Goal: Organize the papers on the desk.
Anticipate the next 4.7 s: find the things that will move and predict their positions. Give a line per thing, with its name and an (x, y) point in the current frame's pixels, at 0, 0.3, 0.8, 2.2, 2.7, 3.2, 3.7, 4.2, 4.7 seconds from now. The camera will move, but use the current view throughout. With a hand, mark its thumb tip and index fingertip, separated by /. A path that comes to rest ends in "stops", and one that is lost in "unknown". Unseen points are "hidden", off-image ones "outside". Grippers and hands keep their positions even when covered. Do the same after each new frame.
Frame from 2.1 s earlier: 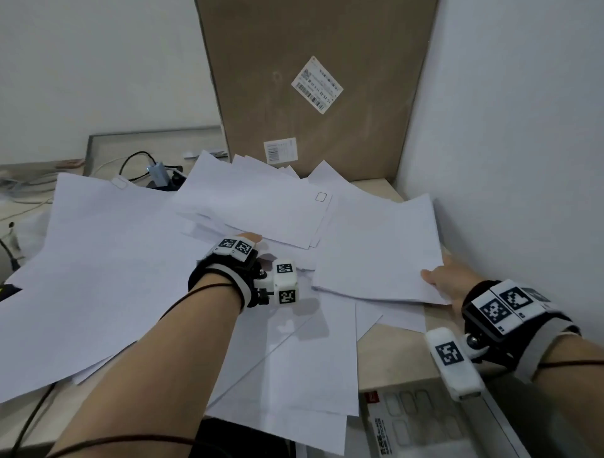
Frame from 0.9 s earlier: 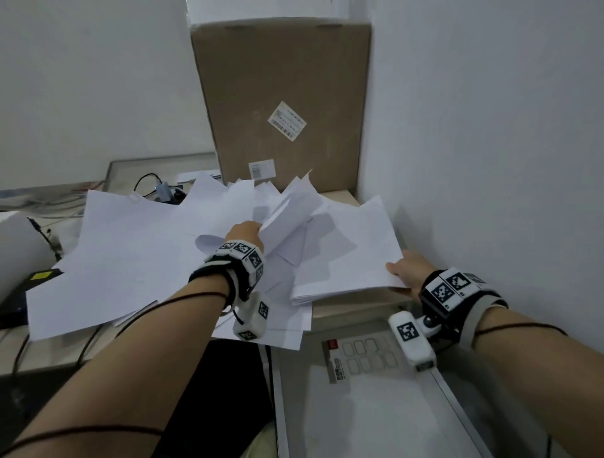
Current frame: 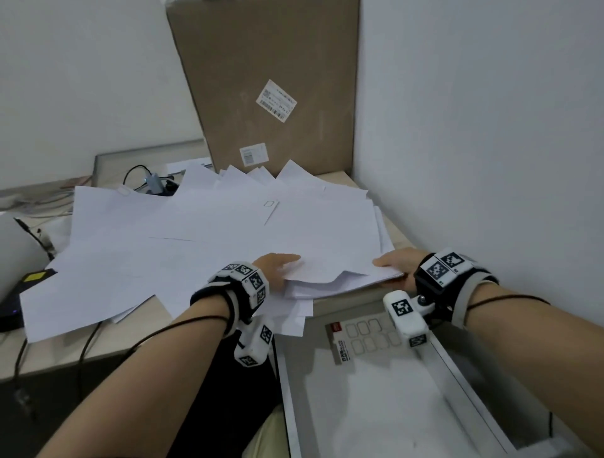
stack of white paper: (349, 260) (339, 255) (323, 248) (337, 214) (318, 186) (319, 189) (315, 189) (316, 187) (280, 214)
left hand: (282, 277)/(294, 255) (253, 261)/(222, 236) (237, 245)/(237, 249) (287, 226)/(272, 234) (280, 179)/(264, 162) (296, 179)/(282, 176) (296, 211)/(284, 206) (290, 222)/(280, 222) (256, 246)/(255, 241)
right hand: (369, 262)/(370, 268) (376, 268)/(381, 263) (377, 266)/(382, 264) (387, 246)/(383, 226) (351, 211)/(358, 187) (348, 209)/(357, 194) (338, 218)/(347, 206) (354, 232)/(353, 218) (340, 215)/(333, 217)

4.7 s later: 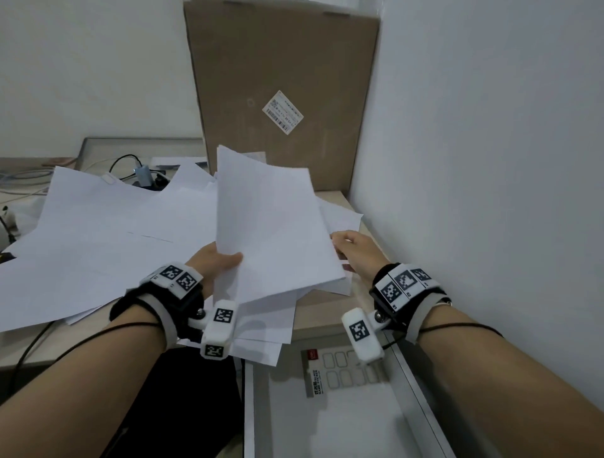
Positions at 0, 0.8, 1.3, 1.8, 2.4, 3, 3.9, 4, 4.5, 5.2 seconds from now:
stack of white paper: (272, 227) (227, 229) (182, 240) (166, 237) (177, 241) (181, 243) (213, 270) (218, 274) (237, 285) (242, 285)
fanned bunch of labeled white sheets: (335, 217) (335, 217) (268, 237) (245, 228) (279, 243) (275, 247) (323, 182) (304, 204) (272, 270) (261, 273)
left hand: (241, 258)/(241, 251) (202, 261)/(194, 257) (161, 269)/(154, 269) (152, 270)/(157, 266) (157, 270)/(159, 269) (158, 273)/(159, 272) unknown
right hand: (333, 237)/(327, 238) (315, 278)/(306, 276) (298, 241)/(306, 243) (272, 227)/(280, 231) (297, 253)/(314, 260) (295, 238)/(315, 235) (357, 215)/(357, 210) (346, 232)/(348, 226) (312, 281)/(314, 283) (326, 281)/(327, 276)

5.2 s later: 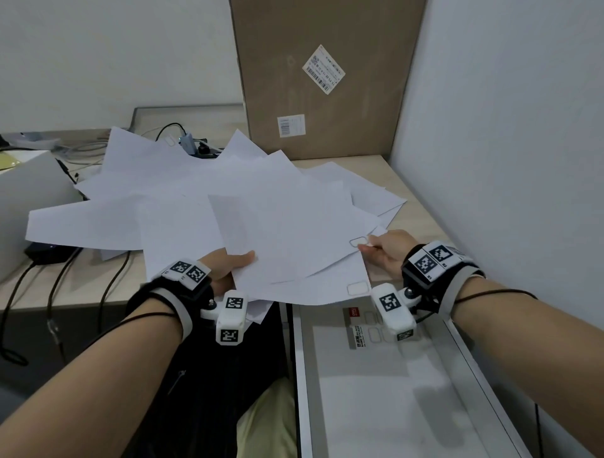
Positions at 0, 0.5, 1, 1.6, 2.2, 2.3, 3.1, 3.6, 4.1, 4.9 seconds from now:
stack of white paper: (288, 244) (289, 218) (305, 163) (298, 128) (288, 132) (284, 135) (282, 136) (277, 141) (279, 128) (264, 123)
fanned bunch of labeled white sheets: (307, 231) (300, 218) hidden hidden hidden hidden hidden hidden hidden hidden
left hand: (255, 256)/(260, 259) (253, 254)/(250, 245) (256, 212)/(262, 200) (266, 157)/(261, 161) (264, 132)/(259, 133) (257, 126)/(253, 124) (255, 120)/(249, 119) (245, 110)/(231, 103) (255, 123)/(247, 118) (244, 148)/(245, 159)
right hand: (370, 241)/(369, 237) (364, 226)/(374, 229) (361, 175)/(349, 175) (336, 155)/(340, 147) (321, 130)/(326, 131) (327, 117)/(334, 121) (313, 152)/(324, 143) (314, 146)/(326, 142) (315, 158)/(324, 141) (345, 180)/(357, 184)

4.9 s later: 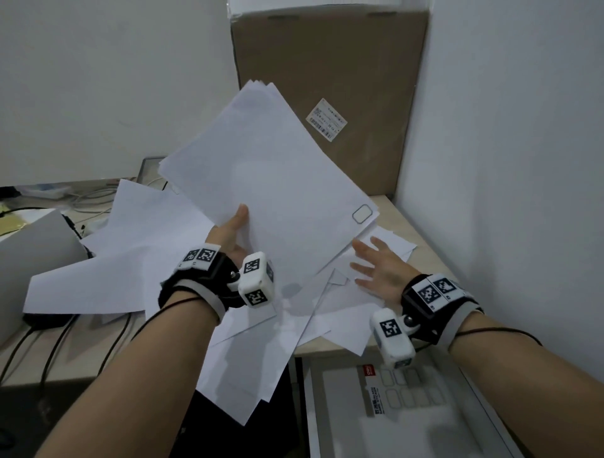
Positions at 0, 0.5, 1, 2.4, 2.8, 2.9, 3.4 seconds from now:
stack of white paper: (269, 179) (353, 231) (359, 234) (456, 227) (465, 228) (461, 232) (434, 251)
loose white sheets: (344, 302) (344, 302) (344, 302) (355, 263) (349, 280) (347, 284) (338, 305)
left hand: (249, 205)/(250, 213) (279, 242)/(268, 255) (284, 210)/(274, 203) (352, 274)/(340, 255) unknown
right hand: (354, 241)/(364, 234) (401, 242)/(403, 236) (411, 242)/(411, 228) (469, 264)/(464, 260) (469, 272)/(472, 270) (468, 275)/(471, 274) (430, 278)/(430, 275)

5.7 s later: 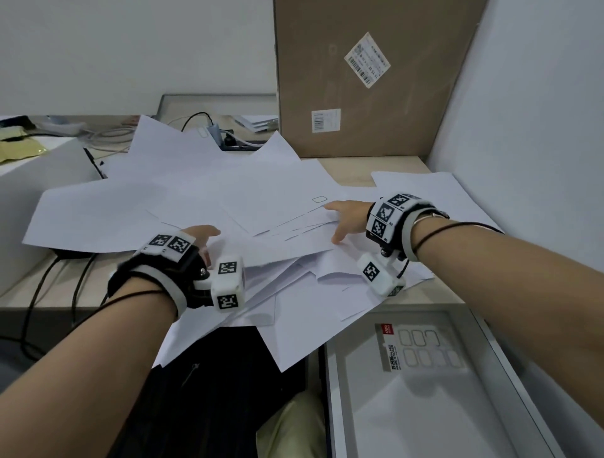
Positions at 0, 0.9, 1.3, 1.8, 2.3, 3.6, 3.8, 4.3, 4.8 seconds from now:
second stack of white paper: (260, 208) (247, 200) (274, 149) (319, 218) (328, 207) (299, 144) (295, 156) (330, 84) (334, 148)
single white sheet: hidden hidden hidden hidden hidden hidden hidden outside (424, 54)
left hand: (217, 236)/(219, 245) (252, 231)/(239, 238) (248, 190)/(248, 201) (271, 234)/(263, 245) (283, 245)/(277, 259) (243, 187)/(241, 177) (241, 198)/(240, 188) (287, 157)/(283, 148) (306, 171)/(286, 175)
right hand: (334, 243)/(329, 208) (331, 252)/(322, 240) (383, 172)/(378, 189) (386, 256)/(382, 245) (388, 243)/(381, 233) (398, 177)/(398, 178) (407, 172)/(399, 184) (398, 143)/(399, 124) (400, 148)/(385, 157)

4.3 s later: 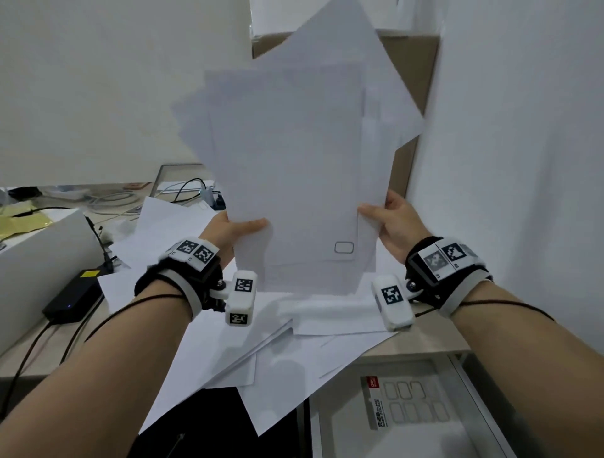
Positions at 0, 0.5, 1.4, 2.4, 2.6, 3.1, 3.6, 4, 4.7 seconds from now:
second stack of white paper: (294, 170) (302, 217) (297, 300) (306, 225) (309, 208) (304, 222) (301, 228) (300, 234) (364, 234)
single white sheet: (363, 66) (370, 142) (350, 188) (311, 235) hidden hidden hidden hidden hidden
left hand: (264, 225)/(262, 215) (282, 235)/(266, 237) (264, 295)/(257, 306) (261, 258)/(263, 232) (276, 241)/(265, 216) (275, 219)/(256, 195) (276, 227)/(265, 215) (282, 251)/(269, 240) (329, 257)/(333, 253)
right hand: (357, 210)/(358, 194) (361, 213)/(350, 220) (392, 221)/(386, 223) (359, 248)/(356, 238) (360, 242)/(356, 232) (350, 254)/(353, 241) (337, 243)/(339, 237) (329, 265)/(340, 256) (432, 286)/(422, 280)

